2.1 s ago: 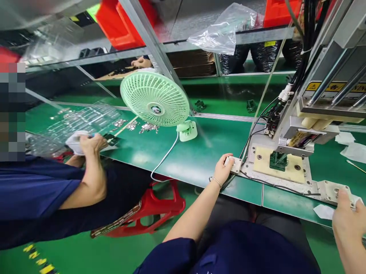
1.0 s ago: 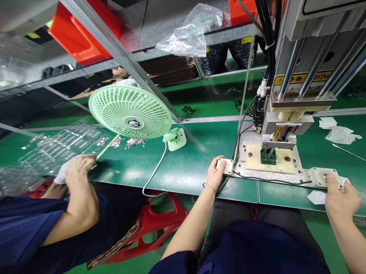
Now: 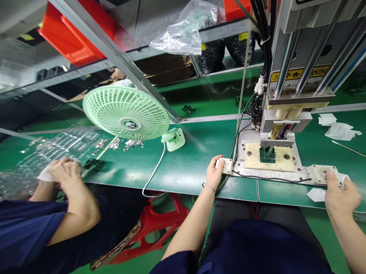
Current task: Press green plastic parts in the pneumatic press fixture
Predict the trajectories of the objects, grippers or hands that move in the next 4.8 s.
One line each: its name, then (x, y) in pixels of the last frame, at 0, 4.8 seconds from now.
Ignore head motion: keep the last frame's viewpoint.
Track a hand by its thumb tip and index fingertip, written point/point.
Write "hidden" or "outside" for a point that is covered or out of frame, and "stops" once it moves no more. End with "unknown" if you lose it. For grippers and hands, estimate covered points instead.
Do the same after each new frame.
left hand: (223, 159)/(223, 157) (272, 162)/(267, 142)
right hand: (328, 173)/(333, 184) (328, 173)/(326, 180)

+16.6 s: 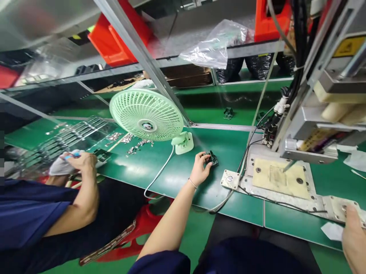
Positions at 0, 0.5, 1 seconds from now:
dark green plastic part: (212, 159) (274, 191) (280, 172)
left hand: (212, 164)/(210, 157) (275, 195)/(267, 170) (283, 184)/(276, 158)
right hand: (348, 210)/(356, 225) (347, 209)/(353, 221) (347, 208)/(349, 218)

